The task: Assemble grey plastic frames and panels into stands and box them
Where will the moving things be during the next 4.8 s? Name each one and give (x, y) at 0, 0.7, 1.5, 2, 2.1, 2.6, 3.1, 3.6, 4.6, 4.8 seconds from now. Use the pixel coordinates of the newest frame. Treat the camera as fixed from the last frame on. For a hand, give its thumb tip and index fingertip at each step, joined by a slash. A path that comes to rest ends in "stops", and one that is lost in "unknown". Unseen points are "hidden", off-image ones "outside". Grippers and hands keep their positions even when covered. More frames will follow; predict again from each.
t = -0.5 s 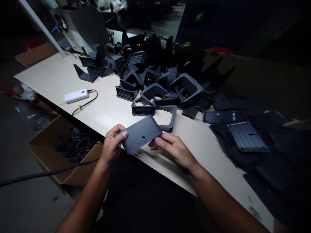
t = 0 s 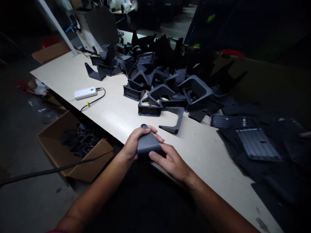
grey plastic stand: (148, 142) (150, 145) (142, 147) (148, 146) (148, 146) (134, 142) hidden hidden hidden hidden
grey U-shaped plastic frame: (201, 112) (201, 112) (201, 112) (201, 112) (201, 112) (201, 112) (201, 112) (201, 112) (201, 112) (195, 116)
left hand: (149, 128)/(155, 131) (149, 131)/(152, 134) (138, 129)/(142, 133) (134, 133)/(133, 142) (132, 134)/(131, 142) (116, 135)/(112, 146) (106, 131)/(114, 136) (133, 142)/(136, 148) (147, 151)/(146, 159) (150, 151)/(147, 160)
right hand: (149, 153)/(148, 154) (144, 158)/(145, 147) (151, 152)/(145, 150) (147, 131)/(148, 142) (146, 130)/(148, 141) (147, 130)/(145, 135) (152, 133)/(151, 138) (153, 138)/(153, 143) (210, 108)/(214, 104) (199, 115)/(198, 114)

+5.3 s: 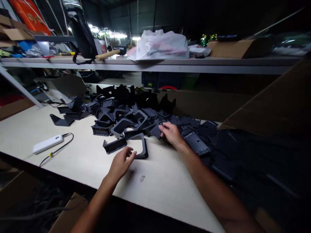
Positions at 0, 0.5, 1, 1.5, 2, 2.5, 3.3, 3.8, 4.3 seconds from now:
grey U-shaped plastic frame: (142, 146) (142, 145) (131, 148) (141, 165) (124, 168) (122, 169) (127, 163) stops
flat grey plastic panel: (196, 144) (196, 144) (196, 142) (197, 141) (157, 158) (158, 159) (134, 169) stops
left hand: (137, 153)/(135, 152) (150, 145)/(144, 146) (132, 149)/(133, 147) (132, 154)/(150, 157) (109, 153)/(131, 147) (107, 157)/(126, 154) (119, 155)/(132, 153) stops
right hand: (158, 125)/(158, 130) (160, 143)/(156, 139) (198, 141)/(200, 136) (200, 142)/(203, 137) (158, 166)/(154, 165) (157, 167)/(154, 157) (130, 176)/(129, 160) (132, 174)/(130, 159) (130, 176)/(130, 161)

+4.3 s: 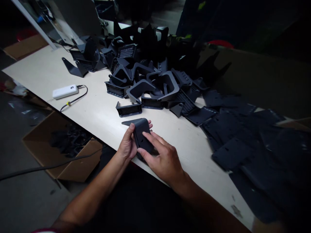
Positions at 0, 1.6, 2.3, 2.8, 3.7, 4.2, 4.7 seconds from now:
grey U-shaped plastic frame: (140, 133) (139, 141) (142, 140) (138, 122) (140, 139) (137, 140) (136, 143)
flat grey plastic panel: (144, 139) (144, 147) (145, 144) (140, 124) (141, 149) (138, 150) (139, 151)
left hand: (132, 122)/(147, 122) (129, 111)/(131, 117) (133, 121)/(130, 132) (125, 120)/(122, 129) (140, 124)/(143, 127) (134, 124)/(137, 125) (132, 124)/(134, 126)
right hand: (141, 149)/(143, 133) (155, 139)/(151, 140) (148, 127)/(157, 141) (157, 126)/(154, 131) (141, 146)/(139, 143) (144, 147)/(142, 138) (147, 146)/(142, 144)

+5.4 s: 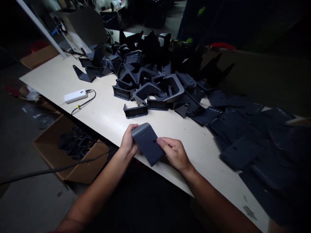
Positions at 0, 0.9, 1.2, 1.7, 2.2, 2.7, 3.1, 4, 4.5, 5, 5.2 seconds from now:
grey U-shaped plastic frame: (147, 142) (152, 135) (141, 140) (139, 145) (132, 155) (137, 162) (111, 151) hidden hidden hidden hidden
flat grey plastic panel: (151, 146) (152, 133) (140, 152) (141, 157) (134, 165) (140, 166) (113, 151) hidden hidden hidden hidden
left hand: (138, 124)/(139, 128) (140, 134)/(142, 138) (140, 125)/(148, 129) (133, 130)/(139, 130) (125, 140)/(131, 140) (126, 144)/(131, 148) (88, 151)/(86, 158) (131, 164)/(135, 164) (132, 172)/(134, 175) (138, 194)/(140, 190) (141, 193)/(141, 188)
right hand: (157, 139)/(156, 148) (158, 132)/(153, 138) (144, 151)/(142, 150) (141, 151)/(139, 145) (130, 164)/(131, 151) (143, 160)/(148, 170) (152, 150)/(151, 150) (160, 150)/(161, 147) (165, 147)/(163, 149) stops

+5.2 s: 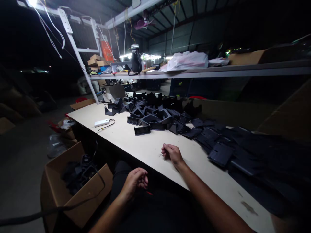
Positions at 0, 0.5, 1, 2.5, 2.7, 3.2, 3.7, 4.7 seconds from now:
grey U-shaped plastic frame: (178, 127) (178, 127) (175, 129) (141, 162) (142, 168) (145, 165) (143, 163) (141, 157)
flat grey plastic panel: (192, 133) (192, 133) hidden (188, 132) (189, 133) (179, 146) (173, 143) (142, 158)
left hand: (147, 170)/(147, 174) (145, 168)/(144, 172) (142, 167)/(143, 172) (143, 154)/(148, 162) (138, 154)/(148, 167) (137, 144)/(150, 150) (133, 144)/(146, 148) (133, 142)/(144, 146)
right hand: (163, 144)/(162, 149) (169, 138)/(170, 139) (174, 123)/(176, 121) (182, 137)/(182, 134) (185, 135)/(186, 133) (188, 155)/(192, 153) (173, 151)/(175, 143) (139, 165)/(139, 150)

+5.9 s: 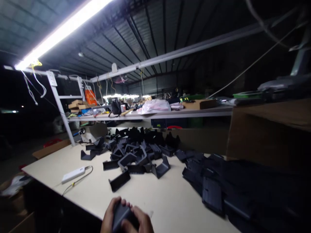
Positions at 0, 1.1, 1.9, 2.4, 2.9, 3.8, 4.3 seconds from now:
grey U-shaped plastic frame: (123, 216) (136, 229) (127, 213) (129, 215) (128, 219) (122, 219) outside
flat grey plastic panel: (127, 225) outside (128, 214) (127, 224) (129, 232) outside outside
left hand: (125, 192)/(123, 200) (125, 197)/(130, 206) (116, 207)/(116, 219) (117, 201)/(126, 206) (126, 205)/(127, 205) (120, 204)/(123, 204) (121, 210)/(126, 210)
right hand: (122, 217)/(126, 209) (146, 214)/outside (140, 191)/(141, 195) (129, 217)/(129, 223) (130, 222)/(127, 226) (131, 225)/(127, 228) (132, 221)/(129, 225)

